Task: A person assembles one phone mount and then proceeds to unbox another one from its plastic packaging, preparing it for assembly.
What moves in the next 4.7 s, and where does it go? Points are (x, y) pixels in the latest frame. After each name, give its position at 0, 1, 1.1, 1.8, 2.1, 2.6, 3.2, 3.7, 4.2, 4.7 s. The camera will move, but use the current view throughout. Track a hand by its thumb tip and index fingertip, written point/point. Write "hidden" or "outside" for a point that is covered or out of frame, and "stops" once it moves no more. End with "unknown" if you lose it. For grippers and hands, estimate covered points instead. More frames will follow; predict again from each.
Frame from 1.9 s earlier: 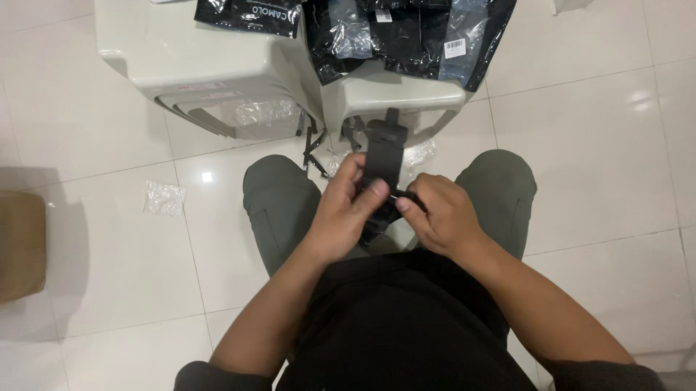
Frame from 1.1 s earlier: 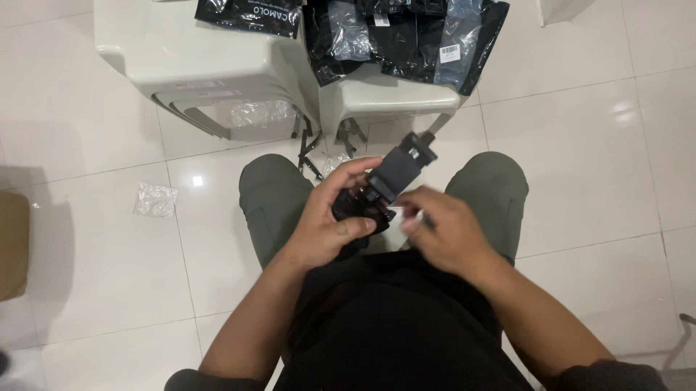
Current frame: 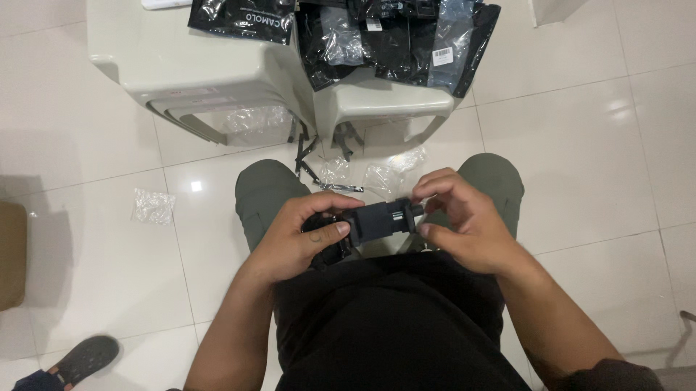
black phone mount with strap: (363, 224) (365, 206) (365, 207) (370, 207) (377, 200) (404, 175) (447, 159) (451, 163) (461, 168) (478, 171)
left hand: (353, 231)/(364, 209) (355, 213)/(366, 196) (353, 214)/(364, 197) (358, 208)/(369, 193) (365, 199)/(376, 184) (391, 192)/(396, 149) (373, 207)/(368, 212) (303, 195)/(305, 182) (305, 189)/(318, 176) (318, 201)/(324, 181)
right hand: (416, 233)/(415, 198) (428, 203)/(424, 188) (428, 208)/(422, 191) (433, 201)/(424, 188) (434, 186)/(424, 183) (390, 195)/(384, 194) (442, 169)/(444, 154) (462, 164)/(457, 157) (487, 167)/(471, 164) (515, 169)/(493, 160)

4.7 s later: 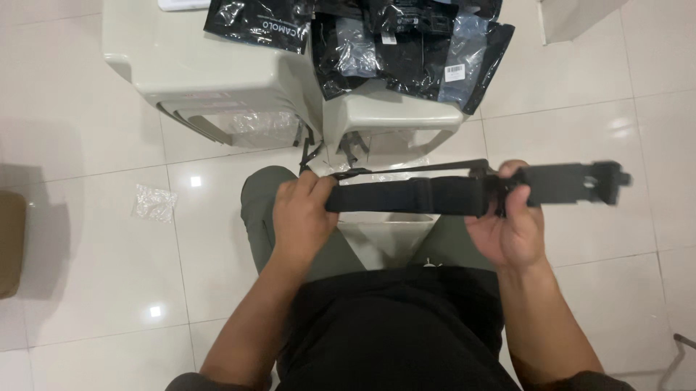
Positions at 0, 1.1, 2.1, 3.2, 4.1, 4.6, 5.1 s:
black phone mount with strap: (489, 191) (491, 191) (476, 178) (433, 186) (415, 183) (388, 166) (385, 133)
left hand: (326, 210)/(333, 191) (351, 209)/(330, 192) (339, 209)/(333, 187) (421, 242)/(413, 201) (407, 220)/(398, 187) (374, 182)/(373, 160) (299, 83)/(296, 62)
right hand: (528, 193)/(505, 182) (552, 192)/(516, 166) (520, 172)/(493, 157) (434, 188)/(418, 178) (430, 175)/(418, 178) (402, 183)/(389, 160) (383, 153)/(386, 136)

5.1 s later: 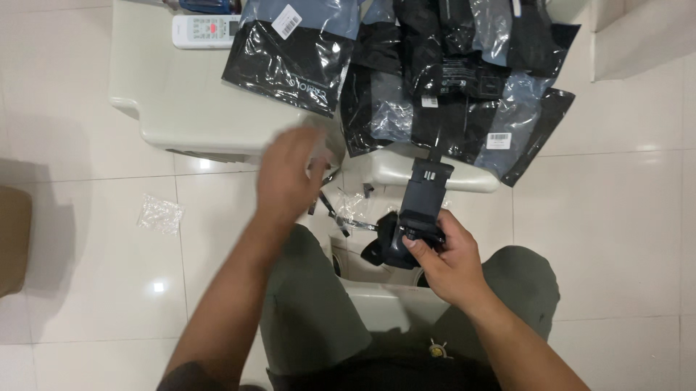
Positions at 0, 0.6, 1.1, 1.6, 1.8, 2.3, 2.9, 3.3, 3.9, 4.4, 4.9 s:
black phone mount with strap: (415, 219) (405, 226) (452, 263) (466, 305) (473, 323) (480, 307) (432, 310) (391, 289) (539, 351) (533, 374) (483, 328)
black and blue CAMOLO zip pouch: (291, 50) (303, 85) (401, 240) (403, 288) (413, 302) (417, 319) (400, 328) (368, 344) (412, 321) (438, 266) (435, 313)
left hand: (325, 158)/(324, 137) (320, 142)/(325, 132) (401, 290)/(393, 285) (439, 345)/(423, 336) (440, 371)/(427, 358) (404, 348)/(412, 341) (395, 338)/(382, 321) (335, 355)/(351, 344) (381, 322)/(412, 291) (411, 326)/(438, 279) (408, 347)/(439, 298)
right hand: (411, 244)/(416, 222) (400, 256)/(405, 235) (435, 291)/(445, 274) (421, 361)/(461, 306) (437, 373)/(461, 328) (469, 333)/(491, 319) (423, 339)/(434, 315) (398, 328)/(405, 299) outside/(537, 318) outside/(560, 347) (465, 364)/(489, 315)

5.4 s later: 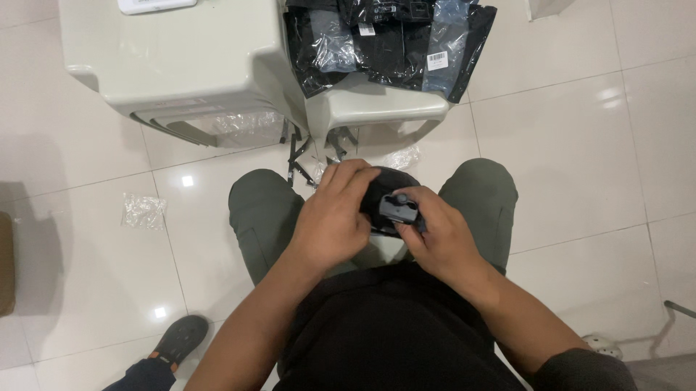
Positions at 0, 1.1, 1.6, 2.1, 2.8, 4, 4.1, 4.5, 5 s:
black and blue CAMOLO zip pouch: (387, 188) (389, 189) (378, 180) (376, 207) (378, 205) (377, 224) (377, 224) (375, 215) (379, 216)
left hand: (357, 222)/(378, 179) (369, 226)/(388, 187) (364, 207)/(346, 159) (330, 202)/(329, 188) (316, 200)/(322, 197) (378, 222)/(372, 208) (376, 219)/(377, 214) (378, 219)/(376, 222) (367, 225)/(363, 219)
right hand: (398, 217)/(397, 193) (383, 234)/(375, 211) (398, 218)/(414, 213) (439, 201)/(441, 192) (436, 208)/(442, 209) (391, 215)/(388, 213) (390, 218)/(385, 213) (385, 221)/(381, 215) (400, 216)/(399, 214)

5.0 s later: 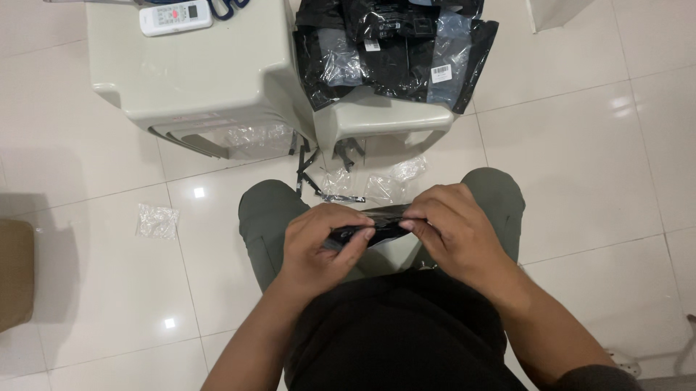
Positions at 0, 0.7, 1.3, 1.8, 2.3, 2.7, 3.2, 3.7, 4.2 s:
black and blue CAMOLO zip pouch: (384, 224) (385, 223) (393, 219) (391, 228) (399, 223) (402, 239) (395, 233) (390, 219) (379, 205)
left hand: (372, 232)/(368, 226) (376, 245)/(381, 242) (377, 223)/(379, 221) (387, 226)/(382, 226) (385, 223)/(388, 215) (398, 239)/(399, 232) (401, 246)/(398, 244) (389, 236)/(387, 236) (359, 221)/(362, 218)
right hand: (405, 224)/(404, 223) (399, 234)/(398, 228) (411, 224)/(412, 223) (401, 227)/(401, 226) (414, 225)/(419, 228) (406, 241)/(407, 243) (400, 247)/(406, 250) (408, 231)/(408, 228) (403, 222)/(403, 219)

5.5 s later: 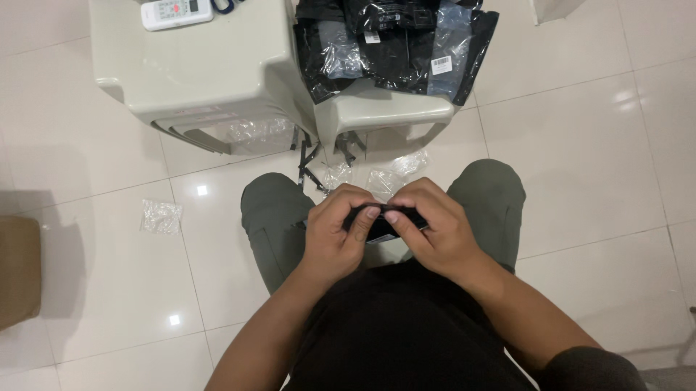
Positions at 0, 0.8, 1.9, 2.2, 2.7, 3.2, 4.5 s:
black and blue CAMOLO zip pouch: (381, 223) (375, 211) (373, 207) (370, 213) (394, 201) (399, 211) (391, 210)
left hand: (376, 212)/(381, 214) (354, 216)/(362, 215) (340, 213)/(342, 213) (329, 210)/(332, 208) (383, 226)/(386, 204) (381, 209)/(385, 208) (360, 204)/(364, 207)
right hand: (388, 217)/(390, 214) (396, 214)/(393, 217) (407, 219)/(421, 218) (426, 213)/(432, 216) (408, 225)/(412, 223) (428, 199)/(433, 219) (428, 197)/(422, 205)

